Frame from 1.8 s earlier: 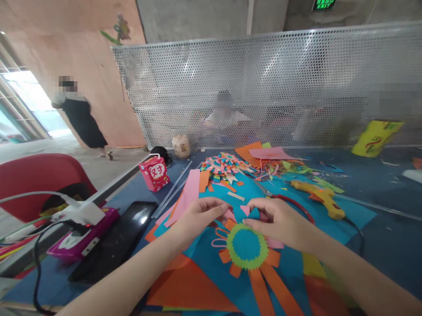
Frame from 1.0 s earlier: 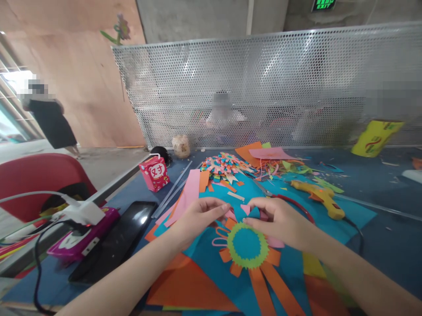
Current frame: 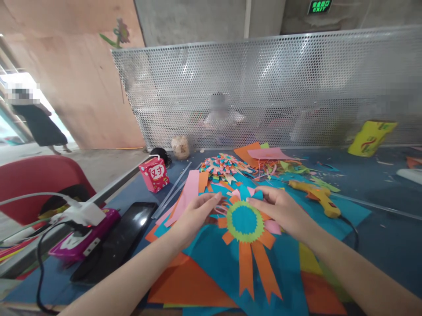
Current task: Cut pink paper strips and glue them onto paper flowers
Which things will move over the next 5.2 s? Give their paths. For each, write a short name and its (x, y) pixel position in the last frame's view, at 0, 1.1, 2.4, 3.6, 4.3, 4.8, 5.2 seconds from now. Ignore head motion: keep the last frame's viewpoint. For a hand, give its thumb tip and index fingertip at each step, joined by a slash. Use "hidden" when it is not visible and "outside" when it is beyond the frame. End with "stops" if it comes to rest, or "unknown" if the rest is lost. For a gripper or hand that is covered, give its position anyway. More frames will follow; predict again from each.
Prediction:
paper flower rosette with orange ribbons: (245, 221) (256, 184) (258, 188) (246, 201) stops
left hand: (222, 195)/(226, 201) (285, 217)/(279, 221) unknown
right hand: (246, 199)/(247, 202) (273, 177)/(268, 181) (265, 176)/(267, 180) (242, 202)/(233, 206) (241, 205)/(232, 218) (257, 194)/(254, 191) (256, 196)/(252, 188)

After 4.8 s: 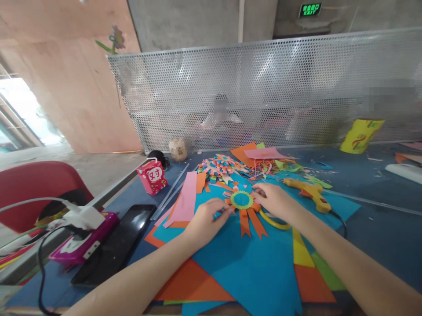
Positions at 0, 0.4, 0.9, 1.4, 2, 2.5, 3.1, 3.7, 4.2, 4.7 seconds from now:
paper flower rosette with orange ribbons: (241, 201) (241, 202) (244, 189) (255, 171) (261, 164) (263, 162) (263, 163) (261, 164) (259, 167) (257, 168)
left hand: (231, 209)/(233, 214) (236, 222)/(241, 223) (226, 202)/(225, 211) (218, 224)/(223, 224) (246, 257)/(253, 251) (247, 210)/(251, 208) (254, 221)/(260, 220) (232, 210)/(233, 211) (312, 307)/(323, 305) outside
right hand: (253, 193)/(250, 190) (252, 194)/(248, 187) (257, 182)/(259, 174) (268, 172)/(274, 169) (272, 169)/(279, 167) (276, 167)/(283, 165) (276, 167)/(284, 165) (275, 168)/(282, 166) (272, 171)/(279, 169) (269, 171)/(278, 169)

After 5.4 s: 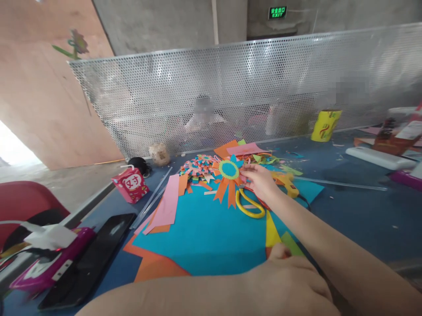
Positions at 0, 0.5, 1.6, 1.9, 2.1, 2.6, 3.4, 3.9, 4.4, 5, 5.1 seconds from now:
paper flower rosette with orange ribbons: (229, 170) (229, 171) (222, 175) (214, 182) (211, 186) (214, 189) (210, 203) (210, 198) (214, 195) (219, 195) (225, 185)
left hand: outside outside (206, 191)/(198, 181) (212, 195)/(207, 187) (209, 190)/(203, 186) (210, 194)/(205, 186) (202, 186)/(203, 181) (203, 187)/(202, 180) (210, 194)/(207, 187) (201, 185)/(205, 185) (188, 177)/(195, 179)
right hand: (240, 172)/(246, 168) (240, 172)/(247, 168) (236, 171)/(241, 168) (230, 176)/(234, 171) (227, 178)/(233, 169) (223, 182)/(232, 182) (215, 194)/(218, 188) (217, 189)/(224, 186) (221, 188)/(227, 183) (228, 183)/(231, 178) (232, 175)/(237, 173)

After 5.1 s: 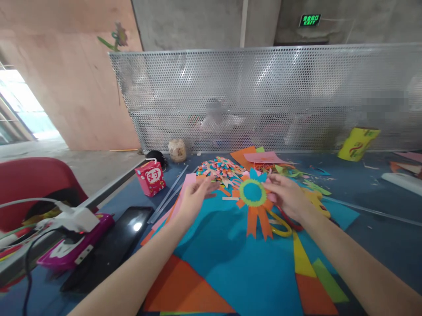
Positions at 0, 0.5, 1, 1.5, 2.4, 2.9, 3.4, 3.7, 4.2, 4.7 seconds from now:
paper flower rosette with orange ribbons: (253, 193) (236, 261) stops
long pink paper strip: (183, 195) (186, 196) (182, 184) (202, 185) (193, 167) (181, 166) (186, 166) stops
scissors with red and yellow handles: (280, 220) (280, 220) (280, 220) (272, 211) (265, 201) (257, 211) stops
left hand: (213, 178)/(218, 181) (195, 195)/(186, 190) (178, 188)/(182, 185) (200, 178)/(203, 176) (192, 170)/(189, 168) (181, 167)/(178, 168) (186, 168)/(183, 170) stops
right hand: (260, 184)/(264, 182) (245, 209)/(239, 201) (259, 195)/(257, 195) (271, 220)/(272, 208) (247, 200)/(254, 194) (245, 212)/(253, 207) (242, 214)/(254, 210) stops

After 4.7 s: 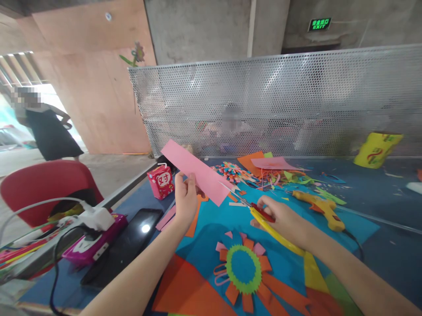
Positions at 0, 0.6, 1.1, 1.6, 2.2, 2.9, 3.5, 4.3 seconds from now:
long pink paper strip: (197, 172) (198, 173) (203, 176) (205, 177) (208, 178) (210, 179) (211, 180) (217, 185)
left hand: (195, 173)/(192, 175) (198, 174)/(194, 176) (206, 177)/(198, 177) (208, 179)/(201, 179) (210, 180)/(204, 181) (211, 181)/(205, 181) (213, 183)/(207, 181) (218, 184)/(211, 185)

